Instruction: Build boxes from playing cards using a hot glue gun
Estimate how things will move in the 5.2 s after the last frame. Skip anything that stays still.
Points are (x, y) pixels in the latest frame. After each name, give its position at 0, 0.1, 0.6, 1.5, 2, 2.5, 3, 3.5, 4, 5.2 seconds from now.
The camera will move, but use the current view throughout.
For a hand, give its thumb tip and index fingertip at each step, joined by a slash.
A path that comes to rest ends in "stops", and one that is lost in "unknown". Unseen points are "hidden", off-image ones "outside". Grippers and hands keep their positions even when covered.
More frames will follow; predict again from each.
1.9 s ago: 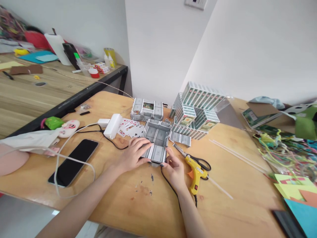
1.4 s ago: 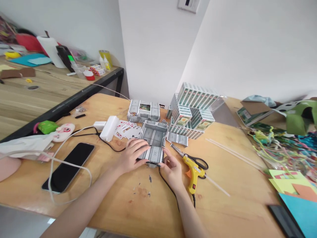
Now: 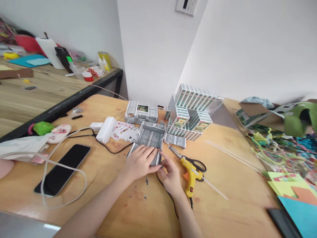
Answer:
flat playing-card lid panel: (175, 141) (175, 141) (175, 141) (175, 141) (175, 141) (175, 141) (175, 141) (174, 137) (172, 129) (171, 137)
left hand: (159, 164)/(159, 152) (159, 165)/(159, 151) (146, 127)/(151, 120) (147, 131)/(155, 125) (146, 130)/(154, 124) (132, 128)/(136, 123) (115, 160)/(118, 156) (113, 150)/(115, 148) (122, 143)/(123, 143) (118, 140)/(122, 141)
right hand: (160, 169)/(160, 152) (159, 170)/(160, 153) (161, 133)/(157, 124) (157, 133)/(154, 125) (158, 134)/(155, 124) (174, 139)/(172, 130) (172, 183)/(167, 178) (180, 145)/(177, 145) (170, 133)/(165, 134) (173, 145)/(169, 139)

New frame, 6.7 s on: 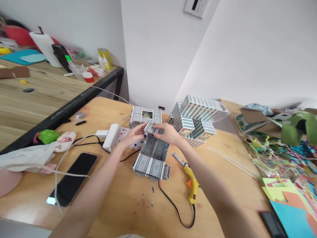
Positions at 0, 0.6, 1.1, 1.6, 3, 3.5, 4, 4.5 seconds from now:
flat playing-card lid panel: (154, 130) (153, 130) (158, 134) (160, 135) (159, 138) stops
left hand: (144, 138)/(148, 122) (144, 134)/(146, 120) (146, 138)/(150, 126) (149, 138)/(151, 127) (148, 136)/(149, 129) (148, 137)/(150, 131) (149, 138)/(150, 136) (149, 138)/(147, 132)
right hand: (154, 134)/(151, 128) (160, 141)/(158, 124) (170, 141)/(171, 130) (172, 143)/(172, 136) stops

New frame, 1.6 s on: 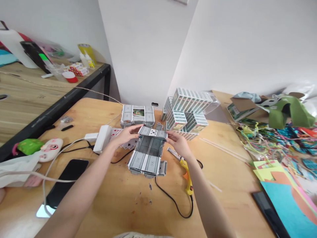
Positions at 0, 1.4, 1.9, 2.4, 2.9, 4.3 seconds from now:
open gray playing-card box: (148, 153) (148, 153) (148, 153) (148, 153) (148, 153) (149, 160)
flat playing-card lid panel: (152, 133) (152, 136) (153, 136) (153, 137) (153, 137) (153, 140)
left hand: (141, 136)/(144, 125) (140, 135)/(142, 127) (141, 135)/(143, 129) (142, 137)/(143, 135) (142, 137)/(140, 131) (147, 146)/(154, 134)
right hand: (166, 139)/(165, 132) (164, 139)/(165, 133) (164, 140)/(164, 133) (164, 141)/(165, 133) (165, 141)/(166, 133) (157, 147)/(154, 135)

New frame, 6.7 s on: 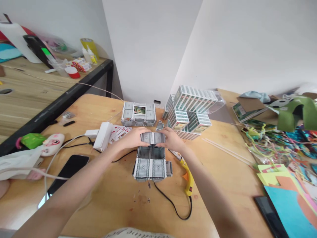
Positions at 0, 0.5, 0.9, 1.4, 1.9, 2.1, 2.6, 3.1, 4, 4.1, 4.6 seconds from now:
left hand: (149, 145)/(152, 132) (149, 145)/(151, 132) (149, 145)/(151, 132) (151, 146)/(155, 131) (152, 145)/(155, 132) (151, 145)/(156, 133) (153, 144)/(157, 135) (151, 144)/(150, 129) (151, 141)/(148, 132) (144, 134)/(145, 129) (134, 147)/(136, 143)
right hand: (157, 146)/(157, 132) (160, 145)/(160, 131) (162, 143)/(159, 133) (163, 143)/(161, 129) (164, 144)/(159, 132) (164, 144)/(160, 132) (163, 143)/(159, 132) (163, 143)/(159, 133) (163, 145)/(158, 133) (163, 145)/(159, 132) (193, 165)/(194, 168)

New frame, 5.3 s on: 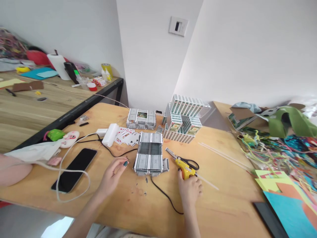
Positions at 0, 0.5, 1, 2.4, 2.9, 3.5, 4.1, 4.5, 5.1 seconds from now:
open gray playing-card box: (149, 154) (149, 154) (150, 153) (145, 149) (149, 151) stops
flat playing-card lid panel: (151, 138) (151, 138) (151, 137) (144, 134) (151, 136) stops
yellow hot glue gun: (186, 170) (195, 176) (192, 173) (169, 139) (177, 140) (182, 146) (181, 144) stops
left hand: (126, 165)/(128, 163) (132, 168)/(131, 158) (159, 176)/(156, 155) (147, 167)/(143, 153) (156, 169)/(152, 155) (161, 168)/(162, 152) (161, 169)/(162, 152) (162, 166)/(164, 154) (163, 167)/(164, 154)
right hand: (182, 171)/(190, 177) (189, 175)/(193, 178) (190, 182)/(188, 179) (167, 163)/(166, 170) (179, 164)/(179, 170) (176, 165)/(177, 173) (176, 165)/(176, 170) (176, 165)/(176, 169) (178, 164)/(178, 169)

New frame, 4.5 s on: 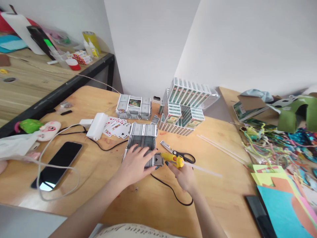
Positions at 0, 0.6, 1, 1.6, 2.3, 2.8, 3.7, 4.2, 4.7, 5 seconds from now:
yellow hot glue gun: (173, 159) (177, 160) (177, 163) (178, 163) (178, 166) (177, 162) (178, 171) (179, 175) (182, 179) (183, 181)
right hand: (170, 163)/(170, 167) (173, 163)/(172, 167) (172, 166)/(173, 172) (172, 166)/(173, 172) (172, 169)/(174, 177) (171, 165)/(173, 172) (172, 173)/(176, 182) (173, 179)/(177, 188) unknown

